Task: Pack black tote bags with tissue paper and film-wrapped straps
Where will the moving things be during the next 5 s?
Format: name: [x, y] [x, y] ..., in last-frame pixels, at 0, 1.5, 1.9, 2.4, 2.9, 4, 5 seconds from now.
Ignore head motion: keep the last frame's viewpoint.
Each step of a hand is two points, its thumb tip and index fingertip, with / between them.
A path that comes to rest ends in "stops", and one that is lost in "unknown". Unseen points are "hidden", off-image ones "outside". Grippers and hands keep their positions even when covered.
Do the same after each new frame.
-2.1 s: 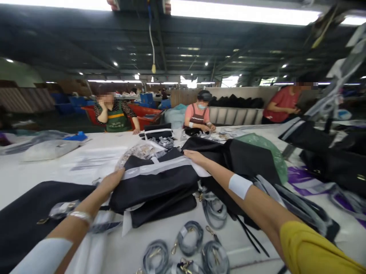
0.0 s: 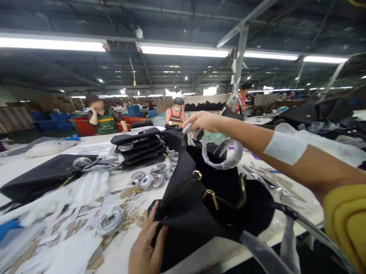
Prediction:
black tote bag with gold clasp: [203, 202] [198, 203] [197, 210] [196, 219] [196, 219] [194, 204] [194, 215]
left hand: [165, 227]/[167, 216] [156, 216]/[151, 207] [179, 203]/[175, 218] [187, 179]/[185, 182] [189, 183]/[186, 181] [190, 181]/[187, 186] [187, 196]/[193, 196]
right hand: [186, 131]/[183, 128] [235, 203]/[232, 185] [225, 213]/[225, 213] [191, 185]/[186, 178] [197, 173]/[196, 177] [188, 157]/[190, 162] [200, 210]/[194, 213]

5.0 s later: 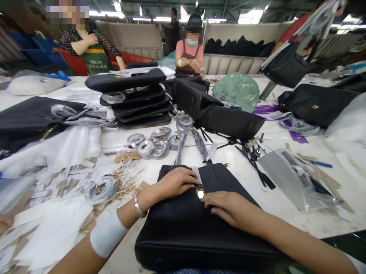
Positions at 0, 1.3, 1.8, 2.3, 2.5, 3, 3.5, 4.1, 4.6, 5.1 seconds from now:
black tote bag with gold clasp: [203, 219] [224, 212] [206, 233] [213, 233] [245, 227] [208, 224] [211, 221] [205, 213] [237, 225] [210, 214]
left hand: [195, 185]/[203, 185] [193, 185]/[202, 181] [198, 227]/[201, 214] [192, 249]/[188, 239] [202, 252]/[197, 235] outside [174, 255]/[167, 219] [166, 197]/[163, 193] unknown
right hand: [212, 211]/[202, 212] [314, 263]/[270, 224] [267, 266]/[252, 234] [254, 260]/[235, 241] [272, 254]/[254, 214] [209, 252]/[190, 235] [269, 248]/[256, 214] [252, 206]/[253, 191] [262, 264]/[257, 234] [276, 250]/[261, 230]

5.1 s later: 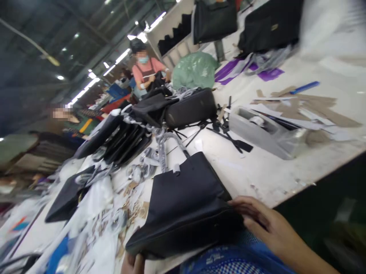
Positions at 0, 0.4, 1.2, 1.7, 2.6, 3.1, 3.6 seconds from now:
black tote bag with gold clasp: [186, 207] [177, 212] [140, 222] [144, 209] [154, 201] [163, 200] [178, 208]
left hand: [141, 245]/[145, 234] [146, 256]/[146, 239] [149, 258]/[143, 229] [137, 242]/[150, 223] [145, 238]/[151, 227] [147, 226]/[152, 219] unknown
right hand: [241, 215]/[233, 201] [170, 203]/[162, 201] [130, 216]/[139, 219] [135, 209]/[144, 213] [144, 217]/[144, 217] [166, 179]/[174, 199] [209, 193]/[215, 188]

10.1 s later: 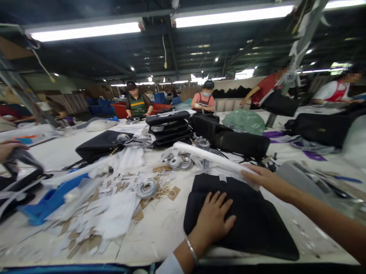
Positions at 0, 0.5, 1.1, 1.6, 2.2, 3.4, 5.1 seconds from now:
black tote bag with gold clasp: [237, 215] [234, 214] [237, 214] [235, 214] [223, 215] [230, 215] [235, 205]
white rolled tissue wrap: [214, 158] [238, 190] [254, 194] [244, 190] [180, 169] hidden hidden
left hand: [236, 218]/[233, 200] [239, 216]/[228, 193] [232, 209]/[230, 189] [205, 203]/[205, 189] [196, 198]/[192, 191] [197, 199]/[194, 192] [245, 208]/[239, 191]
right hand: [240, 172]/[235, 171] [279, 201]/[270, 193] [283, 217]/[271, 216] [291, 222]/[271, 208] [320, 216]/[314, 211] [271, 212]/[271, 214] [258, 207]/[237, 193]

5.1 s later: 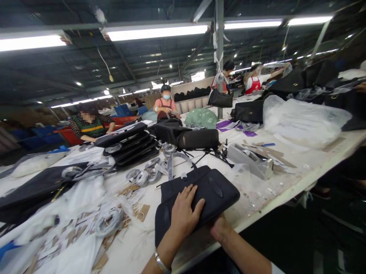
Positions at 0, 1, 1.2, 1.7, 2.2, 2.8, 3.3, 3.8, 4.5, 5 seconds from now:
black tote bag with gold clasp: [194, 202] [197, 203] [198, 206] [198, 208] [201, 207] [200, 208] [199, 206] [195, 211] stops
white rolled tissue wrap: hidden hidden hidden [154, 220] [145, 215] [176, 212] [185, 209] [190, 201] [198, 198] [198, 199]
left hand: [201, 201]/[197, 187] [180, 222]/[189, 210] [188, 245]/[199, 249] [146, 216]/[150, 216] [138, 212]/[142, 209] [188, 212]/[195, 202] [196, 218]/[201, 204] stops
right hand: [209, 196]/[196, 190] [179, 216]/[177, 202] [181, 220]/[178, 204] [183, 222]/[177, 206] [183, 221]/[177, 206] [198, 206]/[190, 206] [201, 212]/[194, 193] [207, 192]/[207, 197] [233, 187]/[229, 190] [229, 192]/[232, 193]

